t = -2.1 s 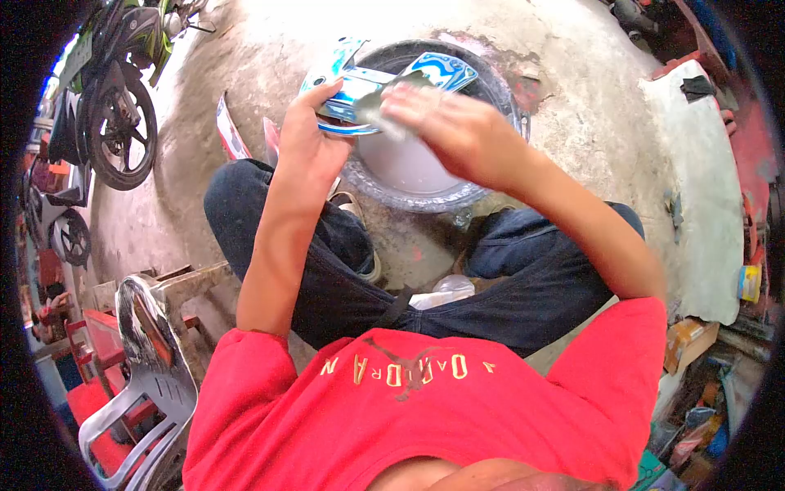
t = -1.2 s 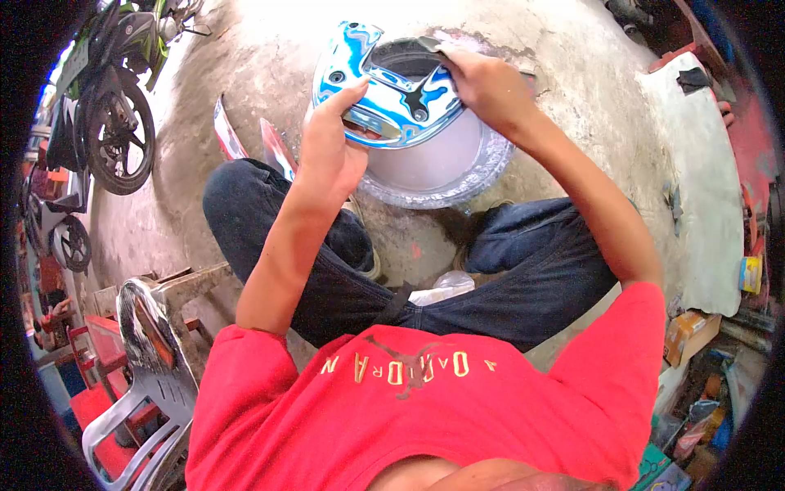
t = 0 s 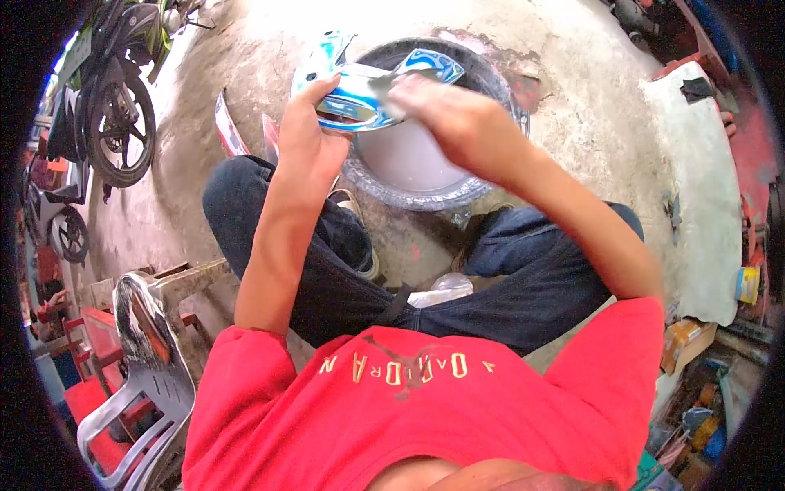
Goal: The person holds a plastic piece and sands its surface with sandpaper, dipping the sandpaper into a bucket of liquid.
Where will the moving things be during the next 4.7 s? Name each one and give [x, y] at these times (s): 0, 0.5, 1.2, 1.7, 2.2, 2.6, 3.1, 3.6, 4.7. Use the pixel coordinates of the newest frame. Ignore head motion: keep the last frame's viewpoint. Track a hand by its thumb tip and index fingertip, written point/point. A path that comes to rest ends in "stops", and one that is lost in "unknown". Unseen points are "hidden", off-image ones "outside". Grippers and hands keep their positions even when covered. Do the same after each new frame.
blue and white U-shaped plastic piece: [361, 86] [366, 90] [363, 89] [362, 88] [360, 86] [374, 84] [401, 95] [408, 105] [414, 128]
dark gray sandpaper piece: [392, 88] [402, 77] [440, 62] [455, 117] [411, 172] [438, 140] [455, 28] [444, 29] [402, 72]
left hand: [333, 76]/[337, 63] [338, 75]/[341, 64] [333, 76]/[335, 64] [333, 70]/[334, 62] [339, 68]/[340, 62] [355, 69]/[354, 60] [396, 81]/[394, 76] [390, 73]/[410, 88] [360, 67]/[398, 85]
right hand: [431, 114]/[400, 95] [437, 101]/[408, 79] [462, 83]/[455, 71] [467, 121]/[468, 121] [411, 179]/[416, 176] [431, 136]/[437, 140] [457, 25]/[464, 24] [452, 44]/[450, 36] [425, 95]/[405, 75]

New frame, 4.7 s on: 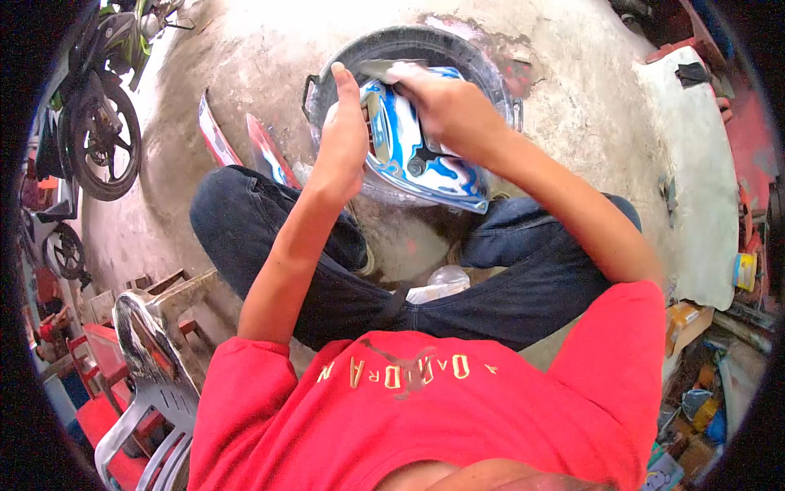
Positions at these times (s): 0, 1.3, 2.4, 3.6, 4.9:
blue and white U-shaped plastic piece: [404, 130] [403, 124] [392, 117] [387, 121] [366, 90]
dark gray sandpaper piece: [388, 70] [436, 51] [436, 46] [381, 75] [374, 100]
left hand: [341, 68]/[384, 83] [406, 101]/[402, 88] [390, 96]/[383, 80] [385, 93]/[375, 77] [326, 67]/[363, 67]
right hand: [413, 94]/[391, 73] [444, 68]/[431, 49] [449, 71]/[426, 49] [426, 100]/[397, 74] [411, 139]/[374, 102]

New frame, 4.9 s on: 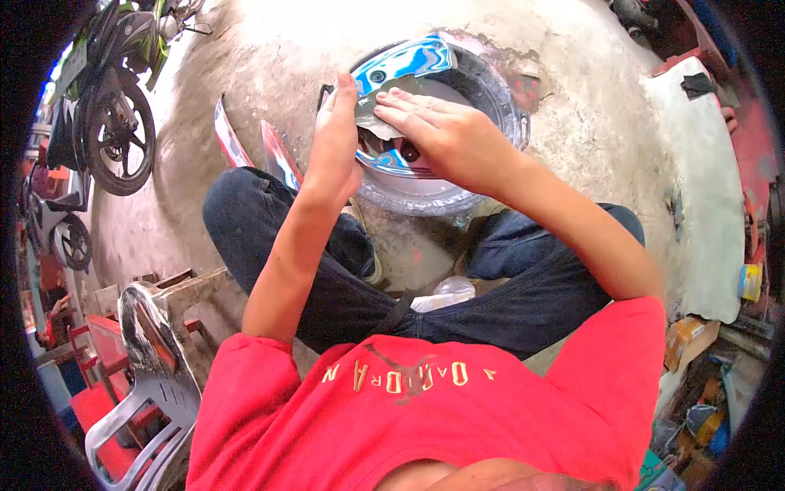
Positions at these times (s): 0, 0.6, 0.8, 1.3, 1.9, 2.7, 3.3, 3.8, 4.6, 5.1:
blue and white U-shaped plastic piece: [378, 98] [369, 103] [375, 90] [375, 78] [385, 87] [385, 88] [375, 87] [373, 82] [368, 77] [376, 85]
dark gray sandpaper piece: [385, 108] [385, 91] [419, 64] [433, 41] [426, 54] [418, 77] [404, 76] [403, 77] [408, 55] [423, 62]
left hand: [341, 75]/[375, 76] [348, 75]/[355, 67] [346, 73]/[346, 63] [356, 78]/[368, 59] [367, 84]/[372, 69] [395, 93]/[399, 88] [388, 89]/[392, 86] [383, 86]/[389, 83] [348, 76]/[353, 60] [351, 82]/[361, 69]
right hand: [419, 146]/[385, 110] [423, 116]/[402, 88] [451, 89]/[423, 66] [468, 74]/[440, 49] [460, 85]/[440, 62] [438, 92]/[431, 82] [429, 97]/[421, 80] [431, 100]/[422, 87] [441, 81]/[417, 58] [446, 92]/[422, 69]

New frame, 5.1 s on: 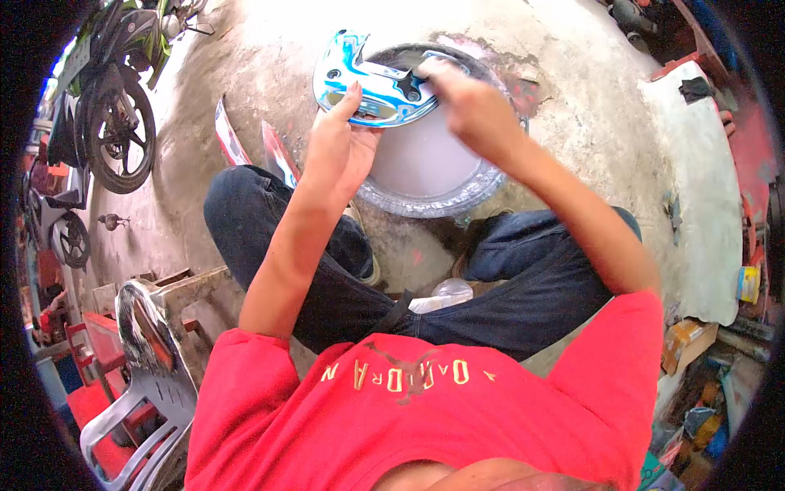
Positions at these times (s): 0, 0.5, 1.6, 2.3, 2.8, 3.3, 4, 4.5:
blue and white U-shaped plastic piece: [378, 86] [372, 92] [405, 78] [389, 105] [388, 122] [370, 117] [378, 115] [377, 101]
dark gray sandpaper piece: [424, 64] [385, 100] [445, 77] [420, 94] [408, 81] [389, 107] [402, 91] [378, 137]
left hand: [354, 82]/[364, 69] [358, 87]/[370, 76] [374, 55]/[395, 47] [375, 91]/[391, 79] [348, 99]/[369, 90] [327, 100]/[353, 97] [345, 94]/[355, 86] [351, 101]/[344, 85]
right hand: [446, 93]/[423, 70] [404, 124]/[392, 99] [449, 84]/[446, 75] [433, 121]/[424, 94] [430, 105]/[420, 85] [414, 143]/[391, 117] [427, 123]/[407, 96] [412, 158]/[376, 139]

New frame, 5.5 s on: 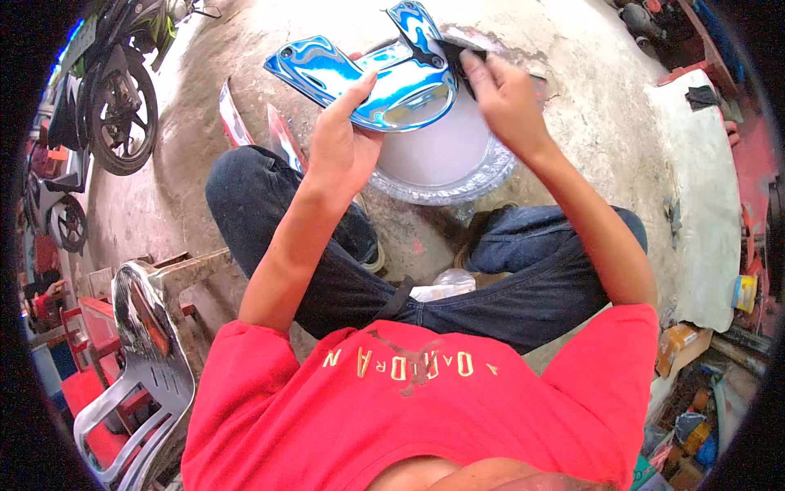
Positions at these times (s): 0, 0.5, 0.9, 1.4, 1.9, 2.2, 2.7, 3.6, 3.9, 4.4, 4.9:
blue and white U-shaped plastic piece: [399, 81] [400, 74] [386, 75] [391, 89] [392, 104] [403, 104] [384, 106] [419, 116] [412, 112] [393, 96] [387, 98]
dark gray sandpaper piece: [460, 58] [460, 121] [435, 153] [462, 30] [431, 83] [451, 66] [409, 100] [442, 67] [445, 78] [468, 55] [428, 85]
left hand: [370, 78]/[362, 55] [377, 76]/[377, 60] [355, 64]/[366, 55] [350, 71]/[365, 67] [363, 80]/[376, 78] [365, 81]/[377, 79] [360, 81]/[373, 78] [383, 91]/[390, 85] [374, 85]/[386, 82] [353, 76]/[366, 75] [350, 76]/[363, 76]
right hand: [468, 64]/[467, 65] [455, 122]/[460, 128] [427, 144]/[433, 146] [470, 42]/[469, 37] [448, 106]/[432, 86] [465, 84]/[456, 70] [431, 124]/[415, 100] [457, 88]/[448, 74] [448, 100]/[439, 82] [487, 77]/[474, 65] [450, 119]/[430, 93]

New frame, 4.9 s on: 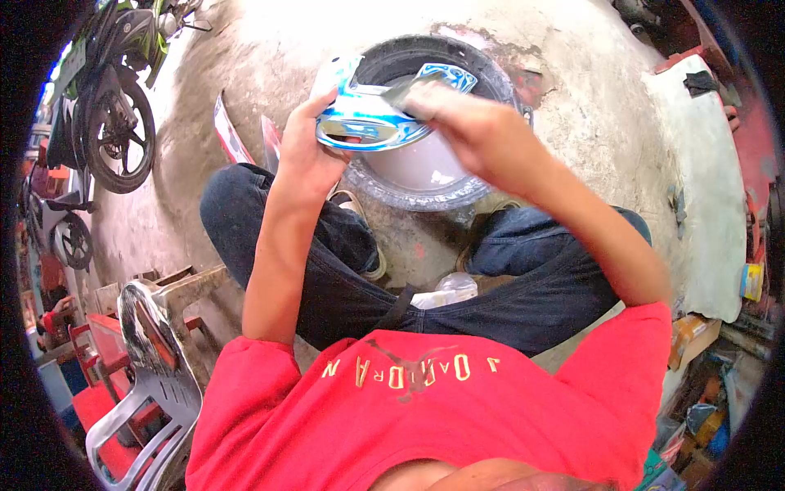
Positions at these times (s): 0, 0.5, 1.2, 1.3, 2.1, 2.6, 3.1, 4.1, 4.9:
blue and white U-shaped plastic piece: [370, 108] [377, 110] [373, 115] [381, 113] [382, 113] [384, 116] [377, 116] [377, 109] [384, 116]
dark gray sandpaper piece: [408, 93] [409, 92] [405, 102] [417, 84] [430, 80] [437, 74] [401, 99] [425, 73] [434, 67]
right hand: [433, 128]/[411, 101] [433, 120]/[417, 96] [428, 129]/[411, 105] [441, 112]/[426, 91] [447, 109]/[432, 88] [456, 99]/[437, 79] [422, 132]/[403, 108] [448, 98]/[432, 79] [453, 92]/[440, 75]

